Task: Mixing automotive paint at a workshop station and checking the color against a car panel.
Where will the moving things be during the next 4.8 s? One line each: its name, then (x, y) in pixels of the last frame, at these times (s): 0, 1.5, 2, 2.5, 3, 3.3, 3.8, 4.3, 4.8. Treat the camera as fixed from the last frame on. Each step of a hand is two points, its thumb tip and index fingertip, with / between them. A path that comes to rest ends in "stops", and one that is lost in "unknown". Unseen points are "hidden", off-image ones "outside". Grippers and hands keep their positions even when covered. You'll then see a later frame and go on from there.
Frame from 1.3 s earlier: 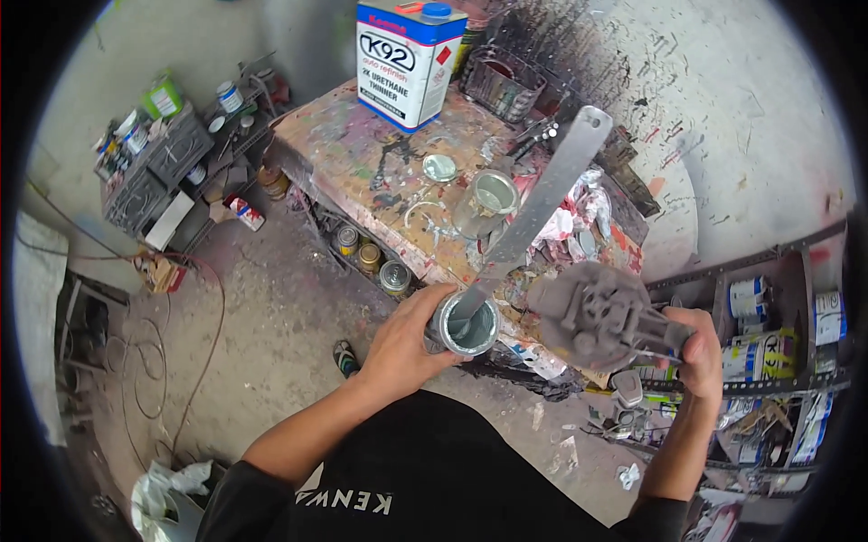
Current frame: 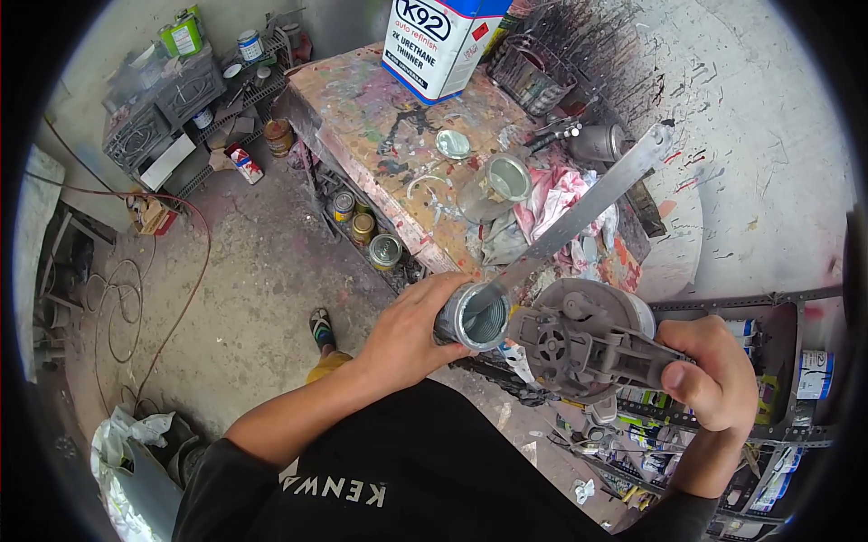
small open can of silver paint: (473, 316) (445, 338) (252, 337) (164, 367) (115, 334) (97, 305) (81, 294) (63, 324) (55, 369)
long metal mixing stick: (575, 220) (561, 304) (298, 396) (147, 362) (101, 322) (81, 272) (61, 214) (44, 297) hidden
paint can with gray mixer lid and handle: (586, 339) (589, 302) (589, 302) (589, 302) hidden hidden hidden hidden hidden
left hand: (472, 350)/(467, 275) (427, 357)/(446, 292) (267, 366)/(232, 306) (181, 385)/(143, 345) (130, 346)/(99, 327) (110, 312)/(81, 300) (91, 293)/(71, 301) (70, 322)/(56, 330) (60, 367)/(51, 372)
right hand: (661, 383)/(677, 370) (550, 358)/(563, 316) (250, 372)/(242, 360) (144, 391)/(139, 383) (95, 329)/(86, 330) (77, 290)/(68, 293) (62, 228)/(65, 232) (46, 317)/(46, 315) (44, 361)/(44, 370)

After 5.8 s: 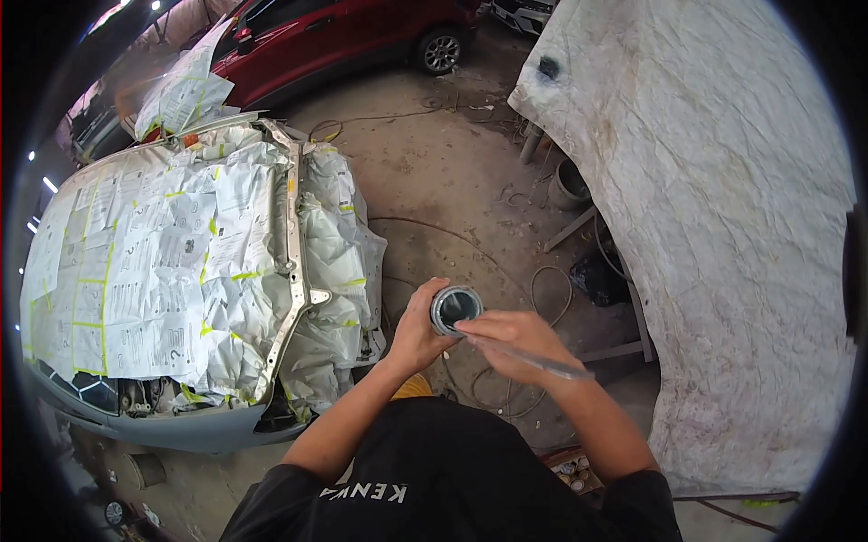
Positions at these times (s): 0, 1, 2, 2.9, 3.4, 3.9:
small open can of silver paint: (456, 310) (419, 148) (449, 96) (428, 58) (439, 47) (440, 42)
long metal mixing stick: (523, 355) (483, 145) (512, 77) (464, 45) (473, 36) (477, 23)
left hand: (460, 335)/(448, 284) (417, 166)/(415, 127) (455, 107)/(445, 85) (431, 65)/(426, 49) (442, 54)/(435, 42) (444, 47)/(436, 39)
right hand: (484, 329)/(471, 313) (440, 140)/(431, 128) (502, 78)/(497, 81) (439, 52)/(434, 49) (458, 41)/(455, 43) (471, 25)/(468, 27)

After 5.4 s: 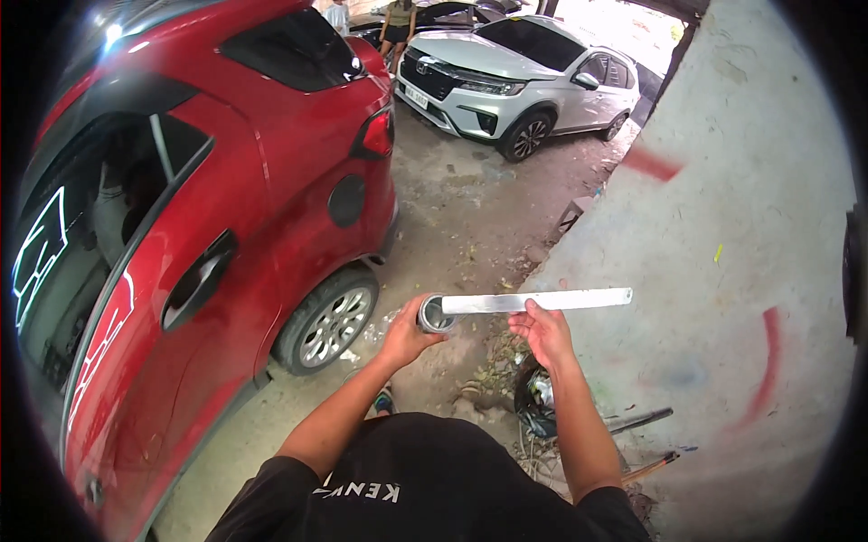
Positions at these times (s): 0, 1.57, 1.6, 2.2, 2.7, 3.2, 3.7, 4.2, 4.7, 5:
small open can of silver paint: (435, 314) (485, 119) (483, 116) (472, 82) (466, 78) (463, 84) (464, 85) (468, 87) (473, 88) (475, 89)
long metal mixing stick: (537, 301) (511, 115) (510, 110) (497, 79) (493, 77) (490, 84) (491, 85) (494, 84) stops
left hand: (446, 336)/(434, 293) (486, 127)/(485, 114) (485, 124)/(484, 111) (475, 87)/(468, 77) (469, 82)/(464, 76) (464, 87)/(460, 84) (467, 88)/(461, 85) (473, 90)/(464, 86) (479, 92)/(469, 87) (481, 92)/(471, 87)
right hand: (531, 301)/(520, 301) (493, 114)/(494, 116) (492, 112)/(492, 113) (483, 82)/(483, 85) (490, 77)/(489, 79) (487, 84)/(486, 86) (487, 84)/(487, 86) (491, 83)/(490, 85) stops

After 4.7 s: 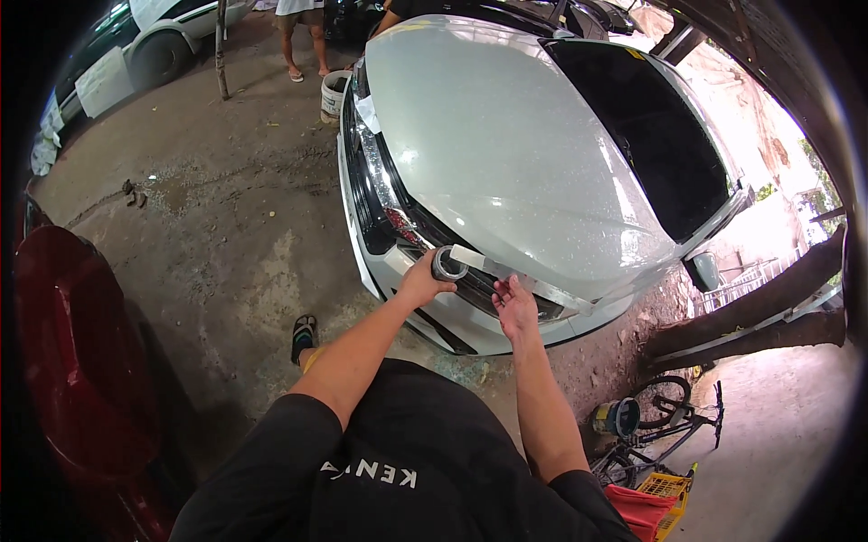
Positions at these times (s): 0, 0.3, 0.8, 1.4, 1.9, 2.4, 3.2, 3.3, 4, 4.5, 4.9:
small open can of silver paint: (449, 264) (452, 269) (446, 253) (288, 188) (237, 107) (304, 51) (385, 59) (387, 59) (387, 55) (367, 29) (374, 36)
long metal mixing stick: (521, 280) (523, 287) (526, 275) (324, 193) (245, 118) (352, 45) (393, 62) (394, 63) (393, 53) (369, 16) (378, 41)
left hand: (454, 288)/(441, 252) (458, 294)/(445, 255) (452, 279)/(446, 235) (293, 209)/(282, 171) (235, 125)/(233, 93) (301, 62)/(305, 44) (371, 63)/(391, 58) (373, 62)/(394, 59) (374, 59)/(395, 51) (358, 34)/(377, 24) (365, 40)/(384, 32)
right hand: (515, 275)/(510, 277) (516, 280)/(512, 281) (508, 268)/(506, 268) (293, 194)/(284, 186) (235, 115)/(230, 104) (341, 44)/(338, 48) (392, 59)/(393, 65) (393, 60)/(394, 66) (391, 52)/(389, 57) (369, 18)/(372, 16) (376, 40)/(376, 42)

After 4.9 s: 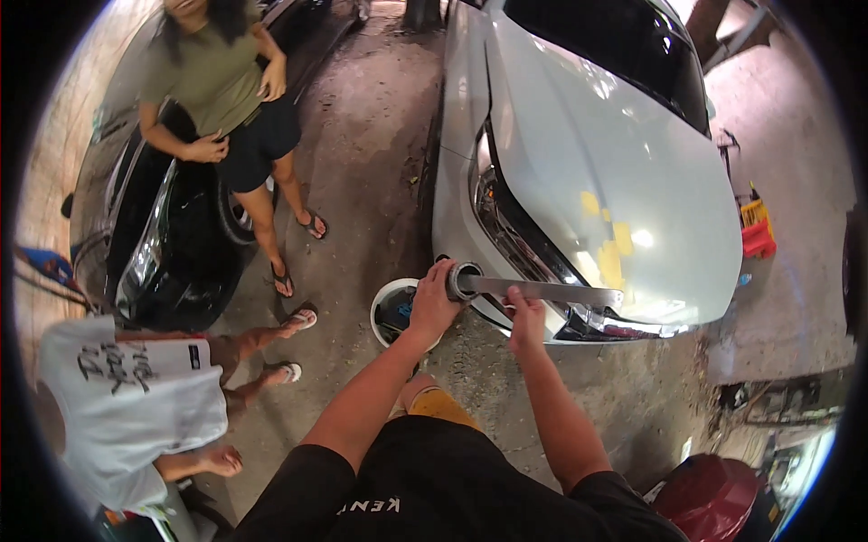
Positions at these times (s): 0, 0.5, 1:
small open can of silver paint: (464, 282) (485, 268) (521, 280)
long metal mixing stick: (540, 290) (575, 291) (603, 324)
left hand: (467, 301)/(455, 260) (483, 292)/(482, 249) (510, 310)/(521, 259)
right hand: (511, 289)/(508, 289) (562, 282)/(555, 285) (594, 317)/(587, 319)

